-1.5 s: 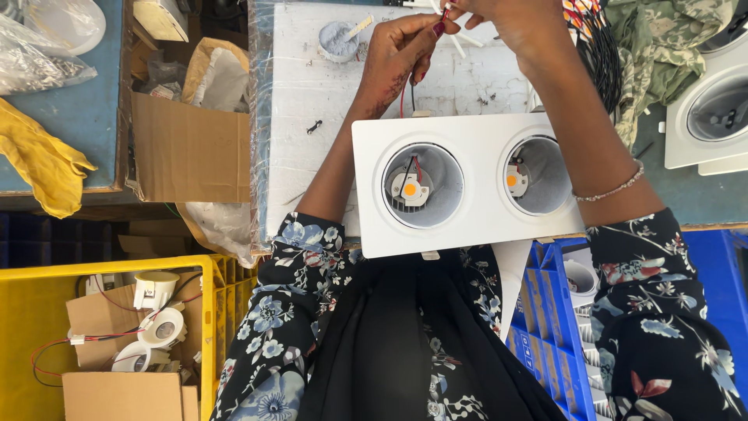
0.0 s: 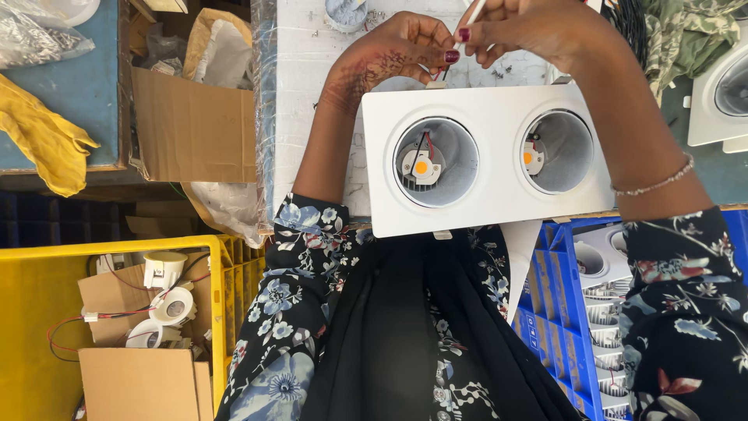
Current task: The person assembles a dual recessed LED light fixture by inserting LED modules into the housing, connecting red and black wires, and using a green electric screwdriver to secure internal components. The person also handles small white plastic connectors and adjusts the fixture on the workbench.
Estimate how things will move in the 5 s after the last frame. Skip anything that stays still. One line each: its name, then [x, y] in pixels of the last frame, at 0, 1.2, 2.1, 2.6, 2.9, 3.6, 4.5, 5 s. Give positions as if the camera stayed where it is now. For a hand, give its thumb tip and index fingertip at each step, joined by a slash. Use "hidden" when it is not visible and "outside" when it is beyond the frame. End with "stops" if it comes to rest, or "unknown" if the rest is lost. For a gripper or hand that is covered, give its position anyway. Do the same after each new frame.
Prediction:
thin white wire sleeve: [470, 21] [433, 55] stops
left hand: [446, 59]/[454, 52] [396, 106]/[418, 102] [401, 114]/[422, 107] [358, 94]/[370, 95] [424, 160]/[413, 161] [406, 162]/[402, 167] [406, 151]/[403, 148] [414, 147]/[405, 149]
right hand: [468, 37]/[469, 36] [457, 125]/[481, 105] [449, 128]/[475, 110] [451, 126]/[478, 104] [444, 121]/[470, 104] [439, 123]/[468, 110] [438, 164]/[443, 147] [440, 169]/[434, 162]

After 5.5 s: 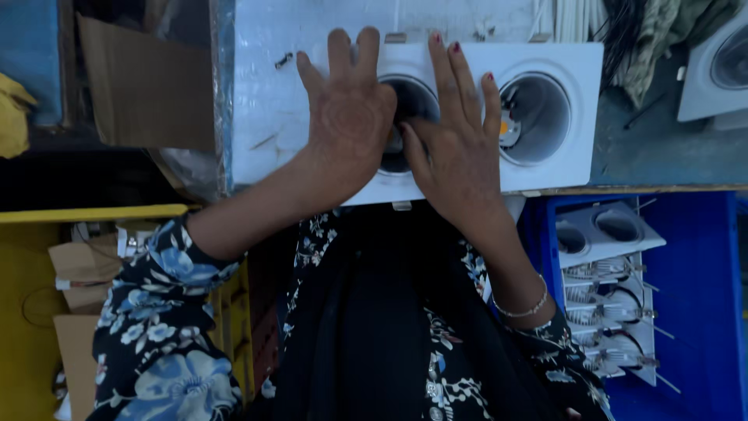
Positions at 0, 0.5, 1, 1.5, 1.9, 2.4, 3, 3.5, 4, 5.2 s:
left hand: [380, 122]/[367, 113] [376, 120]/[369, 104] [374, 118]/[371, 97] [377, 119]/[373, 102] [376, 115]/[371, 92] [374, 94]/[371, 98] [377, 103]/[369, 104] [382, 106]/[374, 113] [368, 120]/[365, 124] [360, 79]/[377, 76]
right hand: [408, 132]/[416, 137] [379, 159]/[384, 144] [366, 183]/[373, 147] [361, 192]/[372, 154] [363, 195]/[374, 161] [369, 189]/[378, 155] [412, 130]/[408, 117] [409, 137]/[406, 122] [404, 145]/[403, 138] [394, 136]/[387, 122]

